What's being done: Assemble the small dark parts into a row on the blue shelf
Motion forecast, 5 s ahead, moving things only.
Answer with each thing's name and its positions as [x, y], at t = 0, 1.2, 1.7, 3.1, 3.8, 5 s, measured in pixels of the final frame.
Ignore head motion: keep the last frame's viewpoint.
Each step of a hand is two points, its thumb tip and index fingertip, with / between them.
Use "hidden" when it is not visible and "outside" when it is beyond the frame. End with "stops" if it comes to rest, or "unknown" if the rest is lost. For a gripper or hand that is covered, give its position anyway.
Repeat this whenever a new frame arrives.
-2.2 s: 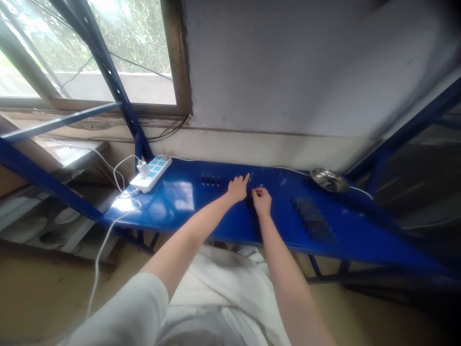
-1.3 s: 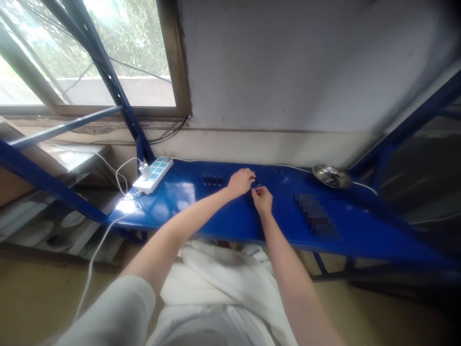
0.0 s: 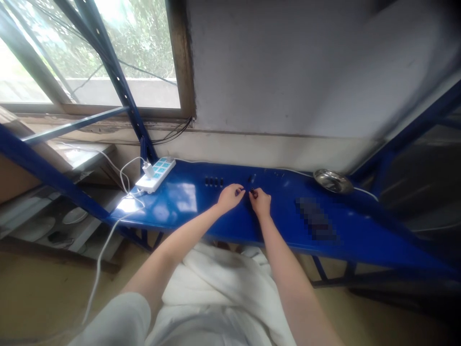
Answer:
small dark part: [254, 194] [228, 183] [225, 181] [240, 186] [242, 184] [251, 191]
small dark part: [222, 182] [222, 182] [222, 182] hidden [233, 183] [232, 185]
left hand: [244, 191]/[244, 188] [216, 192]/[219, 197] [217, 193]/[220, 197] [228, 193]/[231, 180] [235, 184]/[241, 180] [240, 186]/[240, 183]
right hand: [251, 192]/[252, 194] [226, 187]/[227, 187] [243, 186]/[244, 188] [236, 188]/[238, 191] [239, 187]/[241, 189] [248, 190]/[245, 190]

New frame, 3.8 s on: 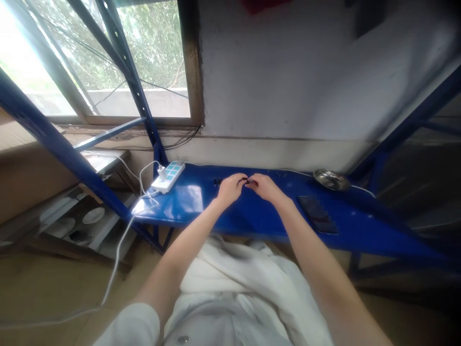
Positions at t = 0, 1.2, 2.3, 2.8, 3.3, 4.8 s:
small dark part: [250, 182] [257, 189] [251, 186] [242, 186] stops
small dark part: [241, 182] [240, 184] [230, 185] stops
white cloth: [232, 274] [232, 274] [237, 275] [236, 275] hidden [236, 300]
left hand: [244, 181]/[248, 178] [248, 184]/[247, 181] [219, 283]/[226, 259] [213, 289]/[221, 265] unknown
right hand: [246, 185]/[248, 186] [255, 188]/[251, 188] [247, 187]/[248, 188] [239, 189]/[240, 188] [257, 212]/[257, 213] [258, 301]/[251, 287]

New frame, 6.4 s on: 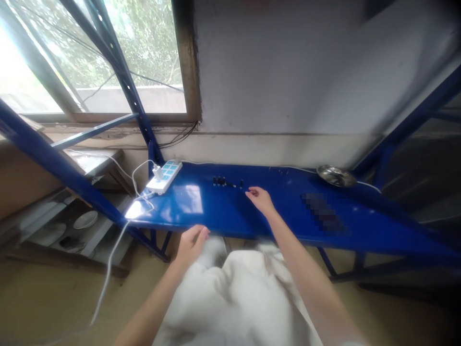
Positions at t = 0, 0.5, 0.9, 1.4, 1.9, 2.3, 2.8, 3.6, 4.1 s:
small dark part: [241, 184] [244, 186] [244, 191] [243, 191] [246, 192] [246, 192] [240, 192] [239, 196] [259, 184]
small dark part: [230, 185] [230, 188] [234, 193] [232, 193] [233, 195] [232, 195] [232, 194] [230, 192] [228, 191]
left hand: [205, 229]/[207, 238] [231, 191]/[232, 187] [238, 191]/[238, 185] [233, 192]/[234, 189] [236, 193]/[237, 192] [229, 188]/[233, 197] [234, 192]/[234, 191] unknown
right hand: [246, 193]/[248, 190] [240, 186]/[241, 187] [243, 190]/[238, 186] [245, 191]/[239, 185] [247, 187]/[244, 195] [249, 187]/[246, 195] [240, 191]/[238, 191] [235, 195]/[233, 199] [254, 182]/[255, 185]

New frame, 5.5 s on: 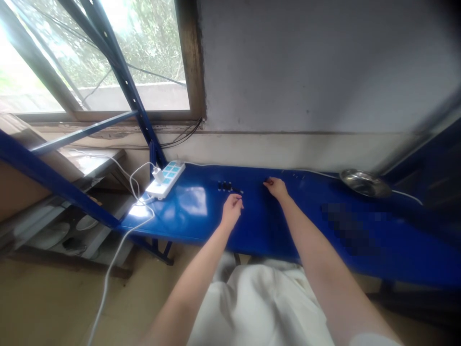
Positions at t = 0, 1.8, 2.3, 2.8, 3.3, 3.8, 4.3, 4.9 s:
small dark part: [238, 200] hidden [236, 201] [255, 195] [259, 196] [259, 197] [261, 197] [266, 197]
right hand: [264, 184]/[265, 185] [240, 193]/[240, 191] [250, 197]/[250, 195] [272, 195]/[272, 191] [276, 197]/[276, 193] [270, 199]/[270, 198] [264, 198]/[264, 197] [261, 199]/[265, 200]

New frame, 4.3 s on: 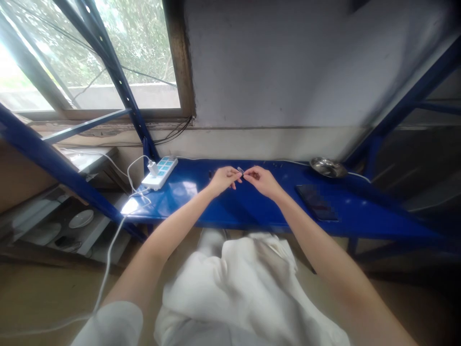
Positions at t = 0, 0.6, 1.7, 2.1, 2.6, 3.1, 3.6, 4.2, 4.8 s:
small dark part: [241, 174] [246, 175] [251, 171] stops
left hand: [242, 175]/[239, 176] [236, 172]/[234, 174] [223, 184]/[224, 189] stops
right hand: [245, 176]/[245, 176] [243, 177]/[247, 179] [250, 174]/[250, 176] [249, 175]/[250, 176] [254, 177]/[253, 176] [252, 176]/[253, 175] [252, 178]/[253, 176] [233, 181]/[230, 180] [221, 179]/[222, 179]

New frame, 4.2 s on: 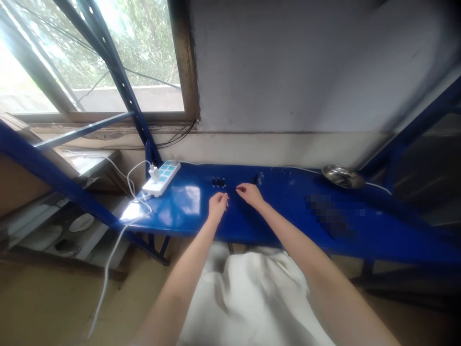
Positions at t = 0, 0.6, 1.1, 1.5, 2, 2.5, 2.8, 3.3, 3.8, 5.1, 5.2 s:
left hand: [226, 194]/[228, 200] [226, 194]/[228, 200] [227, 194]/[228, 200] [226, 194]/[228, 200] [227, 192]/[228, 192] [229, 195]/[230, 189] [228, 195]/[230, 197] [228, 194]/[229, 197] [231, 197]/[231, 195] [225, 192]/[227, 198] [225, 193]/[227, 197]
right hand: [238, 190]/[236, 189] [225, 187]/[226, 187] [227, 185]/[227, 186] [229, 184]/[228, 186] [243, 184]/[243, 184] [241, 194]/[237, 195] [240, 196]/[236, 197] [240, 196]/[236, 194] [241, 195]/[239, 202] [240, 196]/[237, 195] [239, 196]/[236, 194]

